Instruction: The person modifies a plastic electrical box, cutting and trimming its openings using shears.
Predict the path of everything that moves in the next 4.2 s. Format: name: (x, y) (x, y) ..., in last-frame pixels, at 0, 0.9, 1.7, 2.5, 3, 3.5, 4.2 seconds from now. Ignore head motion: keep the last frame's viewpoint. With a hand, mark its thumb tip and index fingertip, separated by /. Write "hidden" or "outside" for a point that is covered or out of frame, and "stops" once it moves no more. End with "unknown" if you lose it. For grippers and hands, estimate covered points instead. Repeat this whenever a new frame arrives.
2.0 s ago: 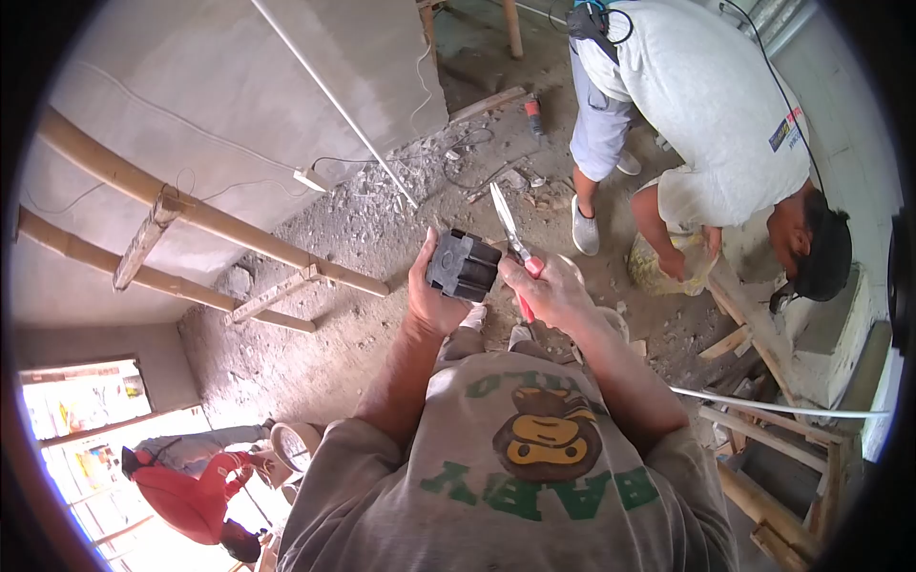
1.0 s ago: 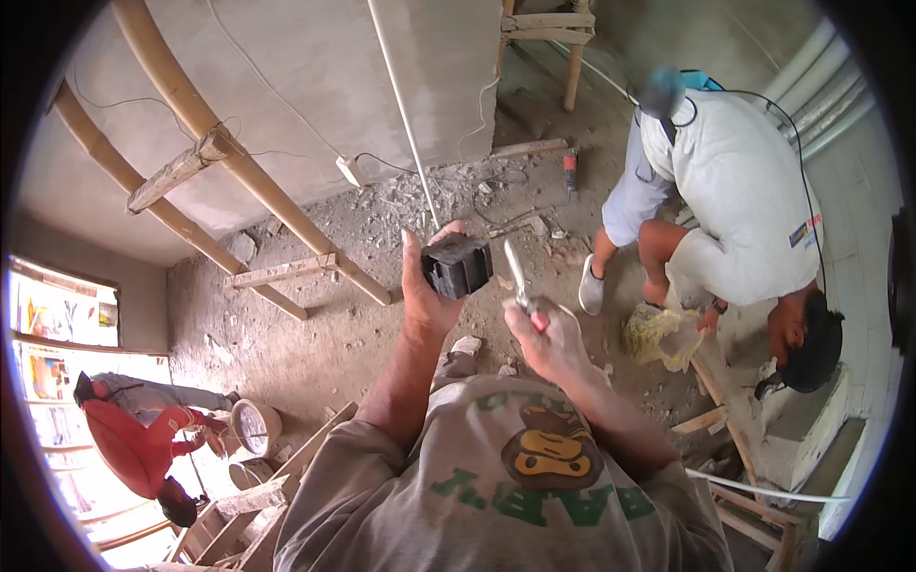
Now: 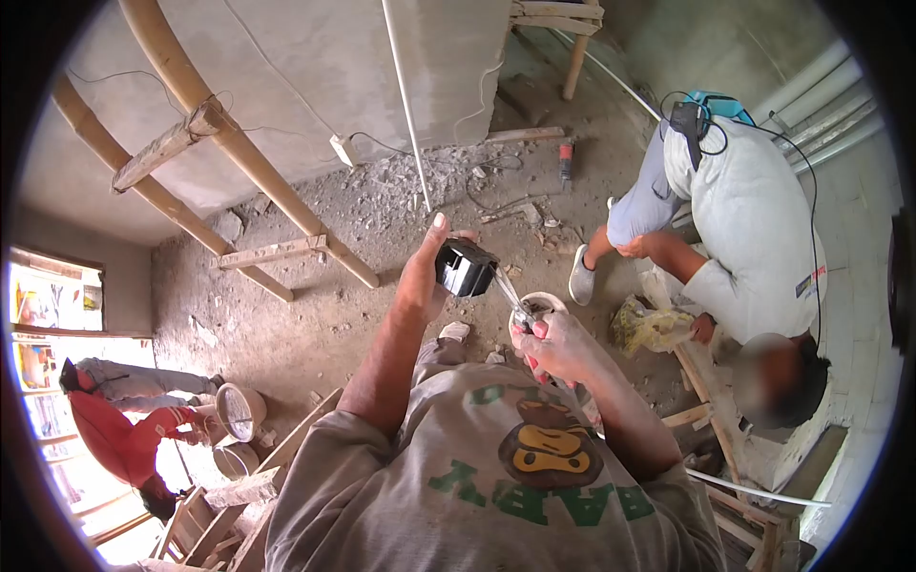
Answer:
red-handled shears: (522, 316) (522, 308) (516, 308) (533, 318) (538, 304) (519, 317) (525, 323)
left hand: (435, 218)/(473, 238) (442, 208)/(478, 228) (437, 213)/(479, 227) (474, 227)/(483, 235) (427, 205)/(467, 224) (433, 221)/(483, 245) (453, 226)/(483, 253)
right hand: (517, 335)/(530, 352) (518, 328)/(524, 343) (509, 322)/(516, 345) (524, 333)/(534, 336) (534, 316)/(548, 317) (515, 334)/(524, 332) (524, 347)/(533, 352)

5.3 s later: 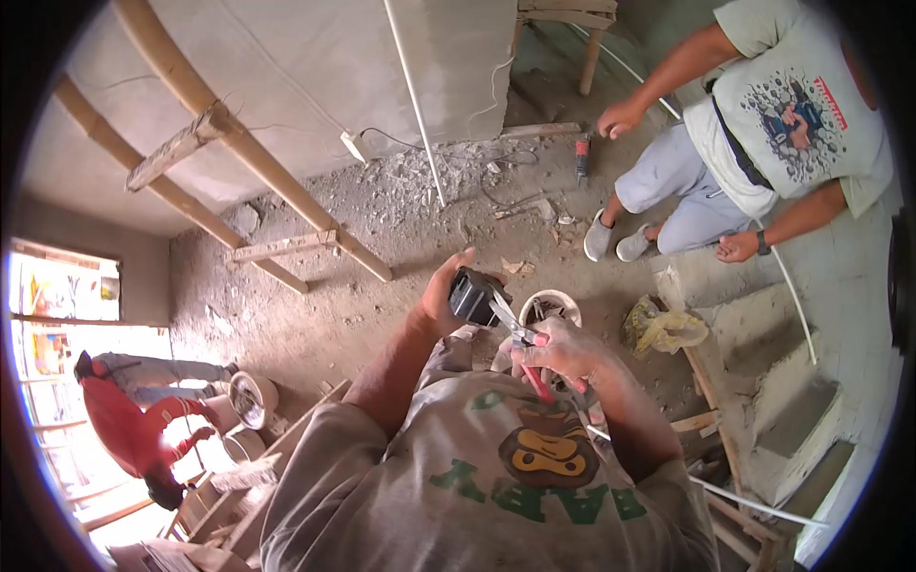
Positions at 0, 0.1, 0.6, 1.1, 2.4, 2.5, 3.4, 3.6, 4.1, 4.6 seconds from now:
black plastic electrical box: (478, 297) (488, 300) (471, 322) (446, 338) (393, 310) (397, 314) (381, 324) (378, 330) (375, 308) (391, 308)
red-handled shears: (521, 335) (531, 342) (524, 381) (501, 388) (455, 349) (453, 348) (444, 351) (470, 337) (457, 322) (460, 301)
left hand: (462, 250)/(505, 281) (474, 249)/(516, 278) (433, 274)/(474, 285) (434, 290)/(457, 295) (360, 258)/(396, 284) (363, 260)/(395, 283) (351, 269)/(374, 282) (388, 293)/(379, 293) (323, 264)/(371, 281) (330, 274)/(379, 286)
right hand: (516, 357)/(512, 357) (526, 360)/(525, 364) (518, 399)/(498, 400) (498, 405)/(495, 415) (455, 370)/(480, 371) (452, 369)/(480, 374) (432, 365)/(454, 387) (466, 353)/(493, 341) (452, 340)/(469, 331) (472, 321)/(478, 292)

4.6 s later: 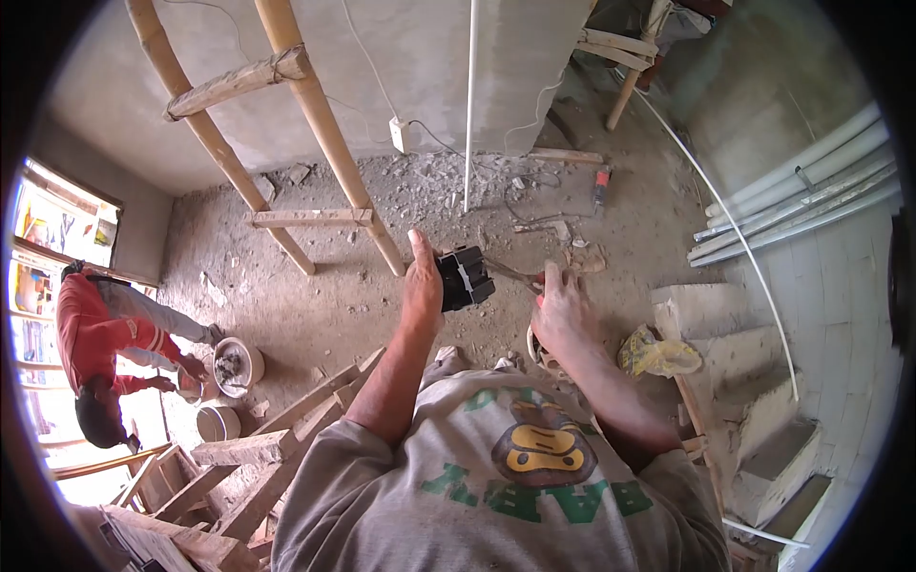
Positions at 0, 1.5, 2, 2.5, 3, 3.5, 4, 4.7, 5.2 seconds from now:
black plastic electrical box: (464, 279) (466, 269) (475, 272) (471, 269) (416, 319) (368, 293) (403, 300) (430, 337) (491, 363)
red-handled shears: (530, 282) (537, 275) (532, 272) (541, 267) (502, 306) (464, 279) (462, 263) (480, 310) (552, 363)
left hand: (409, 233)/(450, 257) (416, 234)/(446, 251) (428, 242)/(449, 260) (464, 242)/(453, 245) (427, 298)/(409, 292) (321, 265)/(373, 267) (375, 259)/(414, 277) (434, 296)/(437, 320) (513, 334)/(494, 350)
right hand: (538, 302)/(548, 275) (551, 293)/(565, 257) (542, 291)/(556, 266) (525, 287)/(547, 288) (502, 314)/(516, 304) (493, 283)/(472, 256) (483, 244)/(462, 210) (494, 294)/(482, 265) (573, 350)/(577, 337)

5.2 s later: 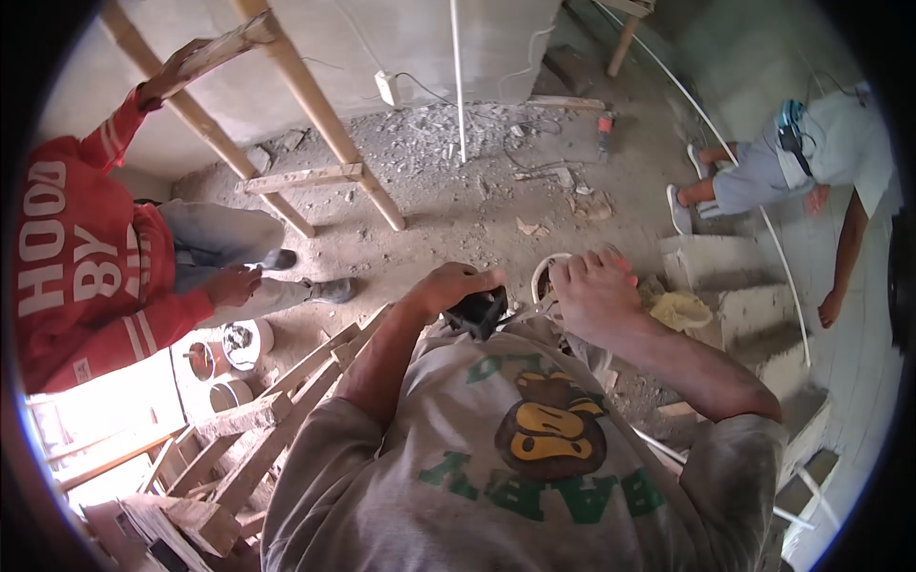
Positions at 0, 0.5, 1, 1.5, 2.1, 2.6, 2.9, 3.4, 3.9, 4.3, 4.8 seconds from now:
black plastic electrical box: (478, 309) (568, 306) (614, 339) (561, 303) (540, 291) (528, 286) (539, 288) (546, 281) (541, 284) (419, 237) (410, 239)
red-handled shears: (542, 307) (639, 345) (637, 398) (638, 389) (587, 350) (571, 334) (578, 341) (585, 326) (582, 304) (557, 269) (508, 257)
left hand: (500, 276)/(483, 296) (589, 268)/(584, 287) (637, 306)/(625, 324) (566, 264)/(567, 286) (541, 249)/(553, 264) (530, 258)/(533, 254) (547, 256)/(548, 263) (561, 271)/(548, 247) (566, 301)/(549, 253) (377, 201)/(418, 200) (377, 202)/(418, 212)
right hand: (566, 292)/(569, 278) (628, 361)/(642, 359) (629, 402)/(640, 389) (614, 396)/(610, 388) (584, 368)/(600, 374) (572, 358)/(581, 364) (572, 359)/(580, 376) (575, 337)/(574, 363) (570, 329)/(604, 337) (556, 304)/(568, 289) (509, 273)/(522, 265)

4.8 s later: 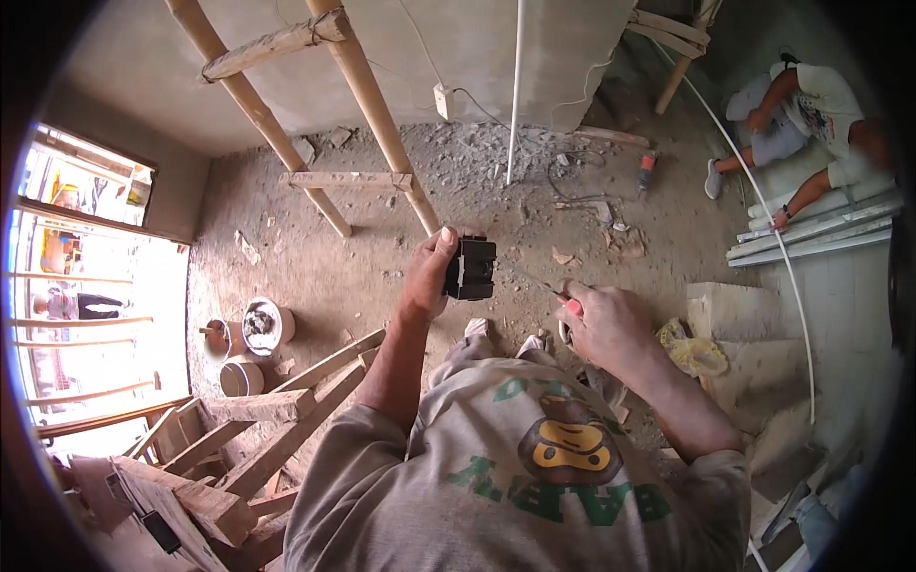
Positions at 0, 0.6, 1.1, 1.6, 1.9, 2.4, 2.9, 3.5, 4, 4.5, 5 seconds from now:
black plastic electrical box: (469, 267) (450, 255) (460, 257) (428, 268) (418, 268) (440, 271) (431, 275) (428, 332) (456, 338) (401, 286) (449, 281)
red-handled shears: (561, 297) (514, 301) (509, 296) (521, 329) (538, 299) (560, 316) (578, 337) (530, 305) (452, 277) (508, 239) (526, 260)
left hand: (444, 228)/(478, 240) (419, 249)/(441, 217) (440, 244)/(446, 225) (415, 251)/(431, 232) (363, 240)/(413, 228) (387, 233)/(442, 234) (384, 235)/(435, 242) (389, 282)/(442, 293) (457, 287)/(473, 304) (354, 247)/(401, 263) (410, 232)/(449, 259)
right hand: (560, 314)/(572, 307) (518, 336)/(511, 337) (511, 326)/(501, 327) (531, 366)/(522, 380) (528, 330)/(544, 317) (533, 357)/(526, 334) (552, 384)/(533, 340) (548, 302)/(539, 269) (462, 252)/(454, 235) (498, 246)/(495, 241) (557, 250)/(539, 206)

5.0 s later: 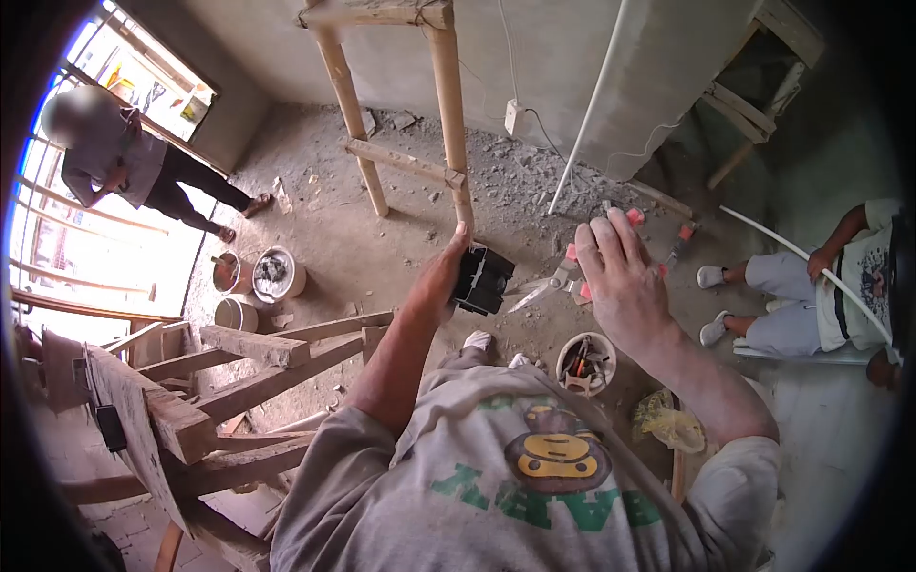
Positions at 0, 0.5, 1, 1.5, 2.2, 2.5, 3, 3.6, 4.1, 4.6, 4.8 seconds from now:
black plastic electrical box: (481, 279) (486, 291) (481, 293) (489, 299) (518, 328) (525, 344) (557, 357) (583, 354) (602, 353) (626, 378) (617, 383)
red-handled shears: (561, 277) (552, 276) (539, 284) (554, 313) (567, 357) (575, 377) (576, 390) (605, 403) (613, 397) (630, 425) (619, 437)
left hand: (460, 222)/(487, 258) (465, 235)/(485, 268) (471, 239)/(481, 269) (475, 258)/(497, 274) (516, 265)/(526, 311) (525, 284)/(538, 327) (567, 316)/(573, 332) (597, 308)/(593, 339) (622, 316)/(603, 326) (653, 356)/(621, 356) (650, 373)/(622, 358)
right hand: (590, 277)/(587, 232) (571, 260)/(571, 224) (559, 272)/(560, 248) (567, 323)/(570, 304) (582, 368)/(584, 359) (589, 389)/(593, 386) (571, 414)/(574, 405) (602, 425)/(611, 432) (608, 409)/(604, 422) (621, 434)/(616, 453) (615, 438)/(617, 460)

